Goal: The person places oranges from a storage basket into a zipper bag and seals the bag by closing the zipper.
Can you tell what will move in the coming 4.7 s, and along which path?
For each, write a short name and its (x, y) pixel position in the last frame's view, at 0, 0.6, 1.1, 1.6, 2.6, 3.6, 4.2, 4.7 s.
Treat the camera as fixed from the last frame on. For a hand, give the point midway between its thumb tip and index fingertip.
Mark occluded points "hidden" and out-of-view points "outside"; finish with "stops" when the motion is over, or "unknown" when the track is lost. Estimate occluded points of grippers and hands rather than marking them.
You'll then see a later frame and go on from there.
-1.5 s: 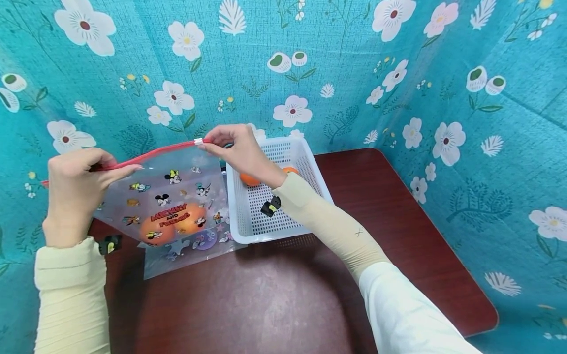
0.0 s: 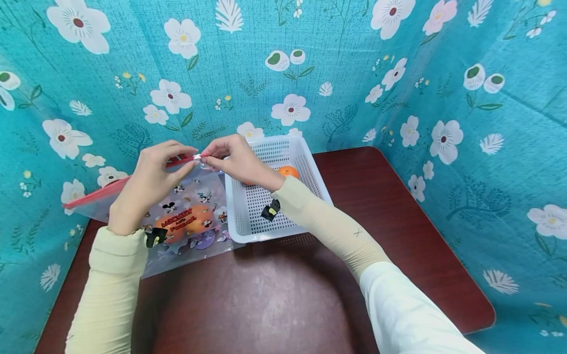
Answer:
left hand: (200, 159) (202, 159) (195, 160) (182, 163) (167, 167) (143, 174) (122, 176) (102, 177)
right hand: (205, 160) (204, 161) (206, 161) (209, 159) (213, 161) (214, 161) (218, 162) (220, 161)

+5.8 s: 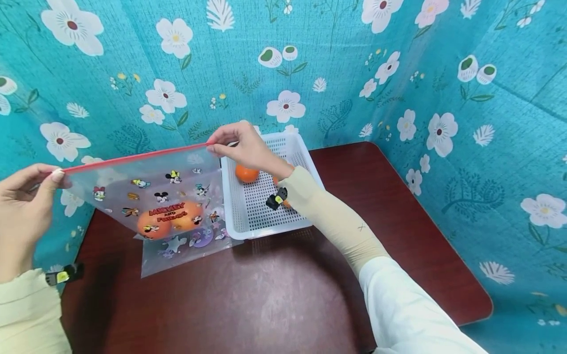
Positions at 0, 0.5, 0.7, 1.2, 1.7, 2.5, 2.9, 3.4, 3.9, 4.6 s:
clear Mickey Mouse bag with red zipper, containing two oranges: (156, 197) (140, 186) (135, 176) (169, 157) (204, 141) (258, 130) (277, 132) (300, 126) (333, 127) (358, 129)
left hand: (64, 169) (16, 146) unknown
right hand: (212, 148) (207, 126) (209, 113) (234, 83) (271, 66) (330, 60) (351, 65) (378, 63) (414, 55) (441, 60)

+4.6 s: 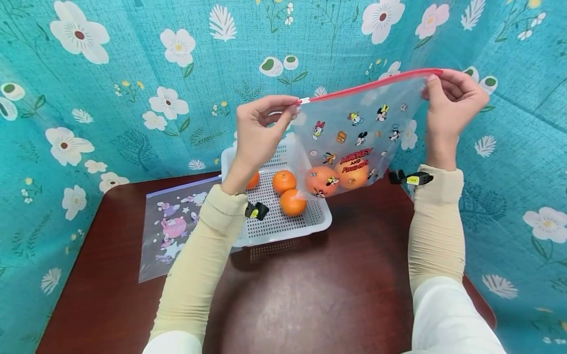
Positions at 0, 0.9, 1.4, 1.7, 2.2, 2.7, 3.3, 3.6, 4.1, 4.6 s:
clear Mickey Mouse bag with red zipper, containing two oranges: (356, 138) (368, 141) (373, 147) (382, 151) (382, 167) (374, 170) (371, 172) (370, 170) (364, 164) (358, 162)
left hand: (302, 104) (326, 108) (336, 119) (343, 122) (345, 144) (338, 149) (331, 153) (306, 150) (213, 163) (163, 203)
right hand: (440, 70) (454, 79) (457, 91) (467, 92) (457, 114) (441, 121) (434, 124) (429, 122) (417, 118) (404, 116)

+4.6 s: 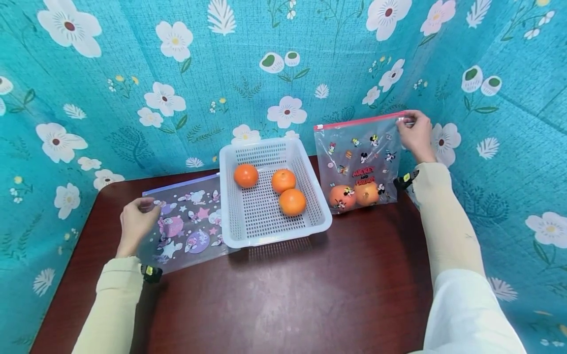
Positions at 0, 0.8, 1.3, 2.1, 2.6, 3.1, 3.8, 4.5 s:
clear Mickey Mouse bag with red zipper, containing two oranges: (360, 162) (351, 166) (350, 171) (346, 176) stops
clear cartoon-print bag with purple zipper: (183, 224) (183, 224) (182, 224) (182, 224) (184, 224) (187, 225) (175, 211) (146, 202)
left hand: (159, 203) (148, 223) (151, 225) (153, 227) (152, 224) (152, 213) (144, 186) (133, 161)
right hand: (407, 116) (397, 125) (392, 134) (379, 148) (376, 153) (378, 145) (336, 129) (269, 152)

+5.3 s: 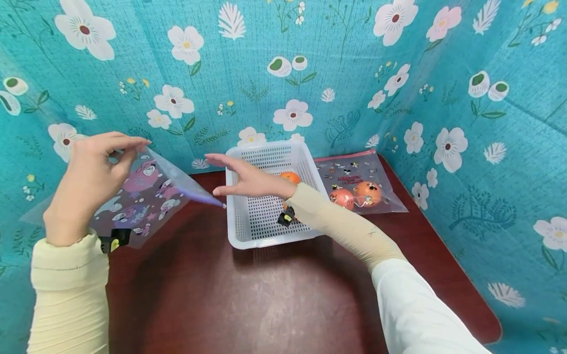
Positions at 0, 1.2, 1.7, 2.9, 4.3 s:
clear cartoon-print bag with purple zipper: (142, 194) (149, 201) (144, 195) (200, 215) (184, 187)
left hand: (147, 147) (141, 130) (138, 134) (184, 172) (153, 147)
right hand: (213, 175) (195, 181) (195, 196) (194, 192) (229, 176)

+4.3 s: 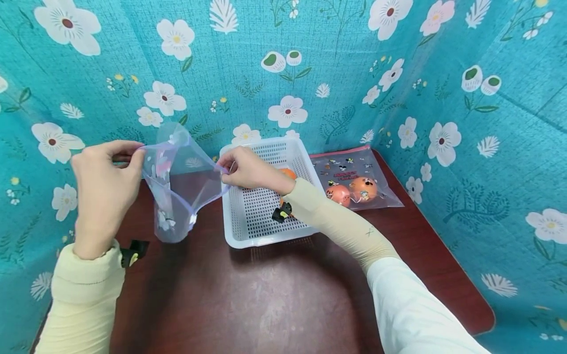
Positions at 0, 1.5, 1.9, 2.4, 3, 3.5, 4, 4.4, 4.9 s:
clear cartoon-print bag with purple zipper: (178, 187) (183, 195) (195, 191) (196, 192) (193, 195) (191, 192) (184, 197) (180, 194) (181, 192)
left hand: (144, 146) (150, 161) (170, 167) (146, 157) (165, 161) (151, 159) (160, 158) (157, 156) (147, 167)
right hand: (224, 174) (228, 179) (221, 169) (237, 165) (229, 173) (247, 177) (233, 173) (265, 167) (282, 177)

